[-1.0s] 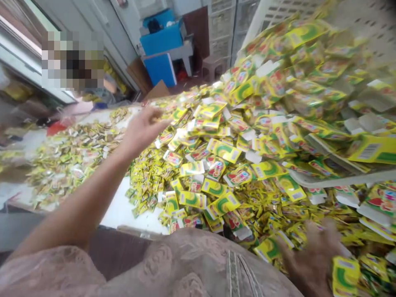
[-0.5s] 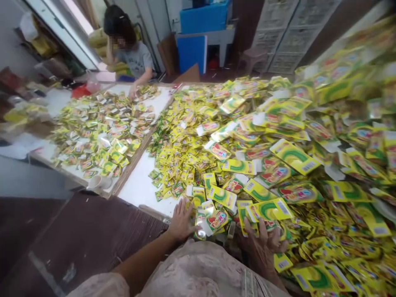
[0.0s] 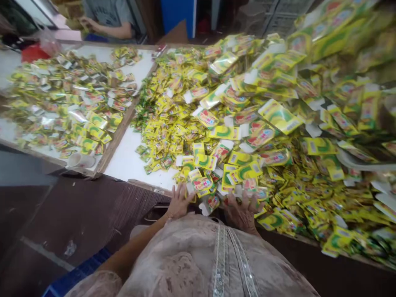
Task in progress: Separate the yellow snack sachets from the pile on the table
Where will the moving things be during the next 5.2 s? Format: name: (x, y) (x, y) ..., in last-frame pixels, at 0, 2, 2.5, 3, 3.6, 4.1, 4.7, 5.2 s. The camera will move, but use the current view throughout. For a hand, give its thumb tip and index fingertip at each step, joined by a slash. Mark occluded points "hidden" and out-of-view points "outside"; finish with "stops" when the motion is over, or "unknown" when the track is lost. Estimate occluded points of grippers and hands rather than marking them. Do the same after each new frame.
yellow snack carton: hidden hidden hidden hidden (168, 157) (129, 164) (128, 168) (127, 172)
yellow snack sachet: hidden hidden hidden hidden hidden (141, 163) (137, 156) (137, 162)
left hand: (190, 199)/(191, 187) (150, 180)/(153, 166) (151, 177)/(154, 164) (156, 168)/(150, 162) (144, 165)/(145, 163) (125, 165)/(131, 158) (126, 167)/(130, 161) (126, 167)/(131, 164)

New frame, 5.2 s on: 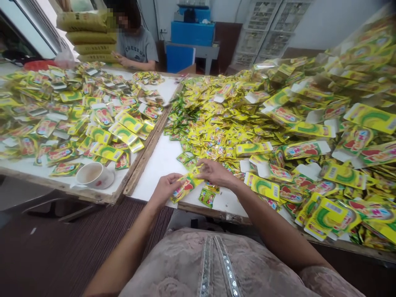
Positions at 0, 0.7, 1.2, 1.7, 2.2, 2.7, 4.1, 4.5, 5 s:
yellow snack carton: (183, 189) (184, 189) (187, 188) (188, 192) (192, 190) hidden hidden hidden hidden
green snack sachet: (207, 196) (199, 177) (198, 174) (198, 181) hidden hidden hidden hidden hidden
left hand: (187, 180)/(185, 178) (190, 182)/(189, 176) (193, 181)/(191, 175) (195, 186)/(193, 179) (197, 181)/(195, 177) (122, 92)/(105, 88) (185, 177)/(184, 173) (182, 180)/(179, 175) (176, 175)/(173, 172)
right hand: (198, 178)/(198, 171) (200, 175)/(200, 176) (203, 176)/(204, 167) (201, 182)/(205, 172) (203, 180)/(199, 170) (241, 186)/(243, 171) (194, 169)/(192, 167) (189, 167)/(188, 161) (191, 162)/(190, 162)

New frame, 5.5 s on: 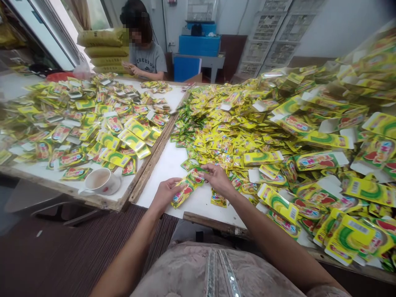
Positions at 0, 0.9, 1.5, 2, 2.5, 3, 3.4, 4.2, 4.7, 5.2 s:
yellow snack carton: hidden hidden (266, 194) (208, 187) (193, 185) (192, 182) (184, 195) (172, 192) (179, 196) (183, 197)
green snack sachet: hidden hidden (235, 185) (228, 180) (220, 175) (210, 169) (198, 172) (181, 176) (189, 181) hidden
yellow snack sachet: hidden hidden hidden hidden hidden hidden hidden hidden (215, 183) (201, 182)
left hand: (187, 185)/(185, 181) (189, 182)/(189, 179) (151, 127)/(117, 115) (215, 192)/(209, 182) (195, 181)/(189, 173) (196, 183)/(196, 183) (189, 190)/(189, 180) (176, 182)/(175, 177) (184, 185)/(183, 179) (187, 187)/(187, 180)
right hand: (199, 174)/(197, 172) (194, 186)/(194, 169) (256, 196)/(267, 180) (227, 175)/(225, 171) (220, 173)/(218, 173) (209, 169)/(209, 166) (195, 172)/(196, 170) (188, 164)/(186, 159) (218, 190)/(215, 184) (204, 180)/(202, 180)

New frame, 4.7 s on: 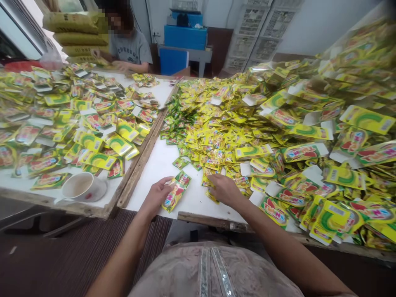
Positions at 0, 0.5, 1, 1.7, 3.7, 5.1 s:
yellow snack carton: (173, 196) (177, 197) (184, 198) (108, 109) hidden hidden
yellow snack carton: hidden hidden hidden hidden (272, 152) (200, 186)
yellow snack sachet: (209, 179) (195, 179) hidden hidden hidden hidden
left hand: (178, 184)/(176, 178) (181, 186)/(181, 178) (190, 191)/(189, 181) (136, 121)/(101, 109) (216, 170)/(210, 163) (203, 186)/(203, 180)
right hand: (213, 186)/(210, 180) (199, 177)/(197, 178) (194, 185)/(191, 186) (218, 170)/(206, 157) (272, 148)/(280, 151) (219, 172)/(227, 174)

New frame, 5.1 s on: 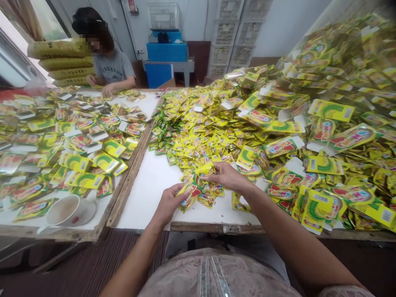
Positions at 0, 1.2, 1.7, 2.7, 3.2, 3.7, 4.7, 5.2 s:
yellow snack carton: (187, 194) (185, 198) (184, 200) (182, 201) (178, 216) (30, 150) hidden hidden
yellow snack sachet: hidden (206, 175) (199, 182) (193, 184) hidden hidden hidden hidden
left hand: (190, 193)/(190, 187) (185, 194)/(188, 190) (186, 196)/(188, 189) (182, 197)/(186, 190) (185, 212)/(187, 202) (110, 153)/(94, 145) (188, 175)/(182, 172) (195, 185)/(187, 182)
right hand: (201, 177)/(210, 178) (201, 182)/(217, 184) (198, 190)/(204, 188) (195, 188)/(197, 186) (182, 210)/(182, 203) (213, 170)/(204, 162) unknown

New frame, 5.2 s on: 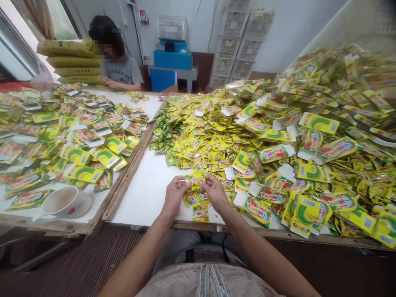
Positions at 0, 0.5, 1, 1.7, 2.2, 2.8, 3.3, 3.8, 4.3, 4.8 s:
yellow snack carton: (242, 162) (242, 162) (225, 168) (185, 181) (188, 183) (177, 195) hidden hidden hidden hidden
small bunch of yellow sachets: (196, 181) (238, 188) (237, 187) (201, 168) (200, 171) hidden hidden hidden hidden hidden
green snack sachet: hidden hidden hidden hidden hidden hidden (174, 158) (171, 157) (203, 163) hidden
left hand: (194, 182)/(186, 179) (235, 167)/(227, 162) (226, 166)/(219, 162) (187, 180)/(185, 175) (190, 180)/(187, 177) (184, 187)/(181, 185) (130, 139)/(111, 133) (173, 156)/(167, 156) (200, 166)/(194, 165) (263, 176)/(253, 163)
right hand: (197, 181)/(204, 183) (233, 188)/(233, 189) (242, 193)/(236, 188) (205, 166)/(213, 170) (199, 171)/(201, 171) (183, 186)/(183, 195) (196, 171)/(199, 161) (201, 170)/(202, 169) (201, 168)/(205, 161) (199, 167)/(198, 168)

